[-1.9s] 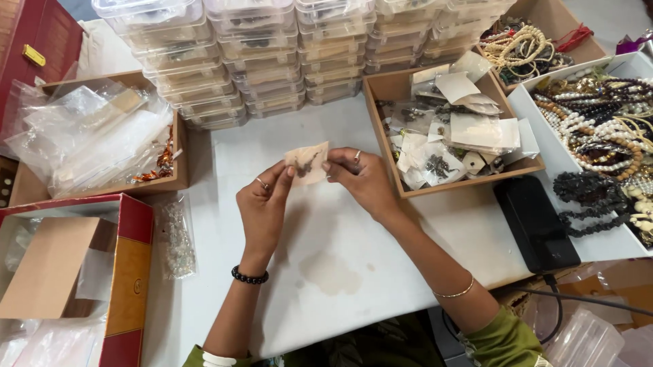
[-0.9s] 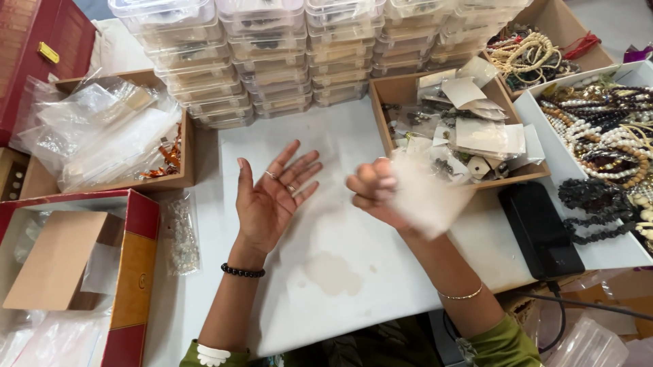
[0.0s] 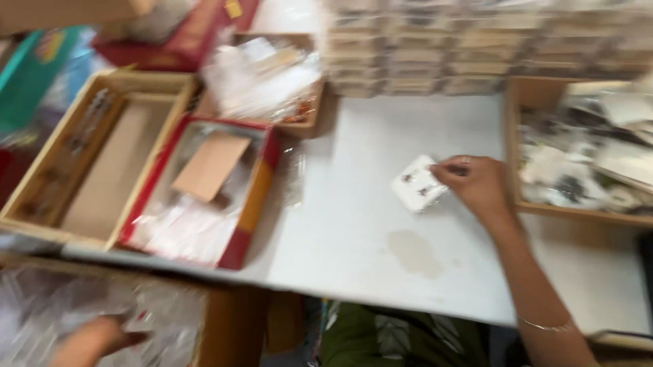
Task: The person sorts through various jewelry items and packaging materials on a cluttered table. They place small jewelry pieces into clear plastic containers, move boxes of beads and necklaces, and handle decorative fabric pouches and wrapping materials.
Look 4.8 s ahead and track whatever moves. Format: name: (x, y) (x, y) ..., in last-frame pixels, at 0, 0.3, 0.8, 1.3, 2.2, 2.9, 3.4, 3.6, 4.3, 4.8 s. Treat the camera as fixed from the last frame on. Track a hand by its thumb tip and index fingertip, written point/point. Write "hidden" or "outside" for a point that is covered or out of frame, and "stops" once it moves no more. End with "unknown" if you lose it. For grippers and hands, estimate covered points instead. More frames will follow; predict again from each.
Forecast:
white card with small earrings: (419, 185) (424, 184) (426, 182) (462, 146) (412, 190) (396, 169) (393, 157) (394, 158) (420, 168) (417, 168)
clear plastic hinged container: hidden hidden (48, 350) (356, 196) (416, 210) (407, 188) (399, 178) (399, 178) (420, 167) (418, 166)
left hand: (152, 342)/(140, 318) (155, 349)/(156, 309) (15, 328)/outside (373, 228)/(389, 208) (399, 190)/(404, 170) (371, 164)/(380, 150) (371, 147)/(377, 140) (373, 146)/(378, 141) (402, 166)/(400, 128) (402, 177)/(394, 126)
right hand: (433, 172)/(437, 168) (437, 173)/(445, 170) (438, 169)/(447, 167) (481, 150)/(474, 156) (424, 186)/(430, 178) (466, 164)/(455, 143) (437, 184)/(449, 130) (419, 210)/(440, 134) (426, 187)/(447, 137) (420, 185)/(439, 136)

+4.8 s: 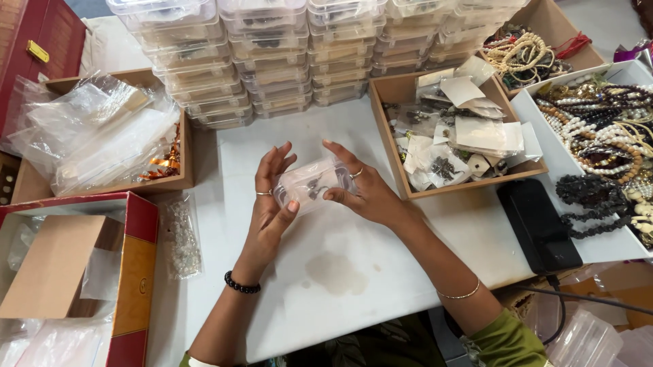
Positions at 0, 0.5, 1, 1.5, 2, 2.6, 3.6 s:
white card with small earrings: (313, 183) (312, 185) (313, 190) (310, 195) (325, 153) hidden hidden
clear plastic hinged container: (313, 181) (312, 183) (314, 188) (309, 194) (328, 150) hidden hidden
left hand: (298, 201)/(276, 147) (290, 190)/(286, 165) (292, 191)/(285, 180) (282, 189)/(281, 176) (290, 193)/(264, 169) (300, 182)/(287, 160) (393, 205)/(389, 173)
right hand: (322, 198)/(325, 144) (322, 196)/(329, 159) (319, 202)/(328, 164) (320, 209)/(331, 170) (351, 158)/(363, 141) outside (424, 73)/(423, 65)

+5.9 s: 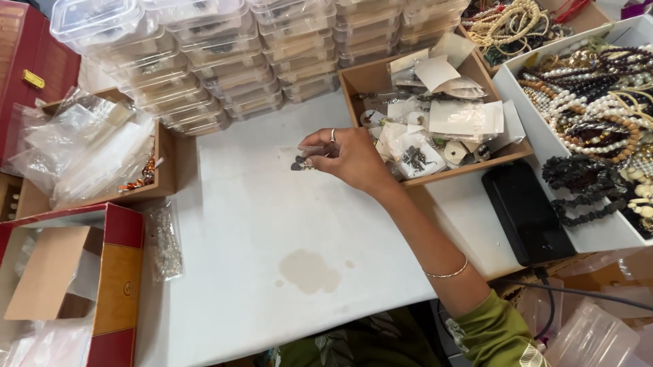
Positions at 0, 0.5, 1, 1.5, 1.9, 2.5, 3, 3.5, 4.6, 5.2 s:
small clear bag of dark earrings: (300, 160) (300, 155) (306, 157) (326, 146) (321, 155) (321, 157) (311, 210) (318, 167) (299, 192) (293, 190)
clear plastic container with red sticker: hidden hidden hidden (287, 173) (278, 172) (282, 175) (277, 180) (291, 187) (298, 181) (293, 179)
right hand: (310, 161)/(304, 144) (308, 156)/(304, 141) (315, 142)/(310, 138) (333, 134)/(329, 129) (326, 142)/(324, 137) (326, 143)/(322, 140) (322, 192)/(305, 201) (314, 157)/(306, 153) (333, 183)/(314, 172) (322, 185)/(314, 171)

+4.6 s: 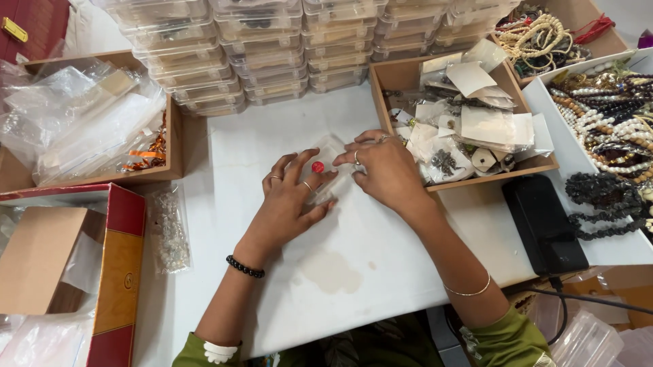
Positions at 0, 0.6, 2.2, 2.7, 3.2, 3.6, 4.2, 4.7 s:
bagged white card with dark metal earrings: hidden hidden (422, 65) (423, 66) (428, 63) (397, 92) (342, 174) (329, 185)
clear plastic hinged container: hidden hidden hidden hidden hidden (347, 185) (316, 182) (316, 182)
left hand: (330, 208)/(333, 177) (319, 201)/(326, 170) unknown
right hand: (358, 175)/(340, 162) (348, 176)/(342, 161) (423, 91)/(422, 62) (436, 46)/(446, 33) (440, 33)/(449, 21) (408, 61)/(410, 45) (331, 157)/(334, 143) (327, 177)/(334, 161)

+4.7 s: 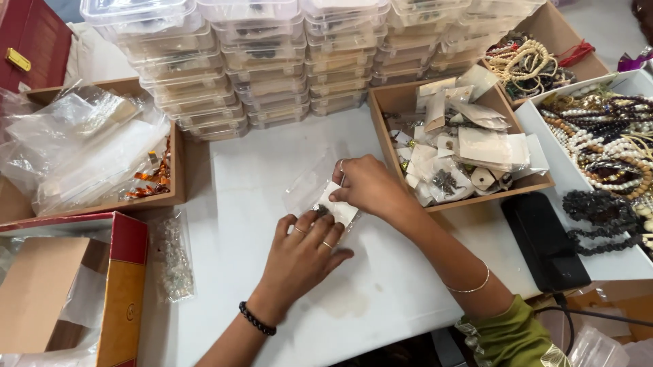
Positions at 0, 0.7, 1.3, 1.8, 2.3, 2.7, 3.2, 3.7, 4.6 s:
bagged white card with dark metal earrings: (335, 207) (321, 204) (328, 203) (333, 221) (332, 212) (328, 199) (322, 199) (321, 200) (341, 163)
clear plastic hinged container: (321, 196) (321, 196) (321, 196) (329, 213) (338, 205) (333, 196) (328, 198) (325, 200) (348, 161)
left hand: (350, 253)/(339, 225) (309, 221)/(303, 198) (322, 227)/(304, 202) (345, 245)/(307, 186) (326, 232)/(327, 197) (315, 219)/(320, 196) (312, 227)/(309, 204) (313, 238)/(309, 208) (325, 259)/(317, 234)
right hand: (332, 199)/(339, 183) (338, 205)/(340, 188) (342, 194)/(341, 184) (334, 205)/(344, 194) (347, 221)/(338, 210) (334, 239)/(335, 209) (342, 249)/(335, 218) (350, 220)/(341, 204) (386, 170)/(391, 174)

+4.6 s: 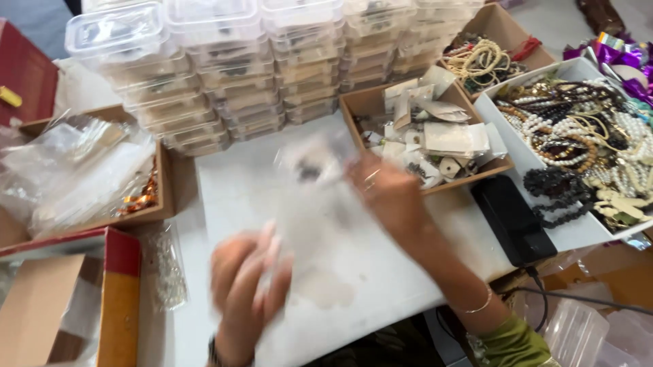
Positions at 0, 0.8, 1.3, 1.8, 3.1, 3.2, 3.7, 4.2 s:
clear plastic hinged container: (314, 160) outside outside outside hidden hidden hidden hidden
bunch of bagged earring cards: (434, 117) (434, 117) (407, 96) (410, 112) (445, 140) (446, 141) (445, 139) (439, 144)
brown cardboard tray of earring cards: (423, 141) (423, 141) (423, 141) (382, 186) (385, 196) stops
right hand: (353, 167)/(358, 170) (438, 141)/(417, 95) (427, 114)/(425, 82) (429, 129)/(426, 85) (465, 165)/(467, 127) (467, 165)/(470, 127) (467, 164)/(474, 124) (460, 166)/(464, 128)

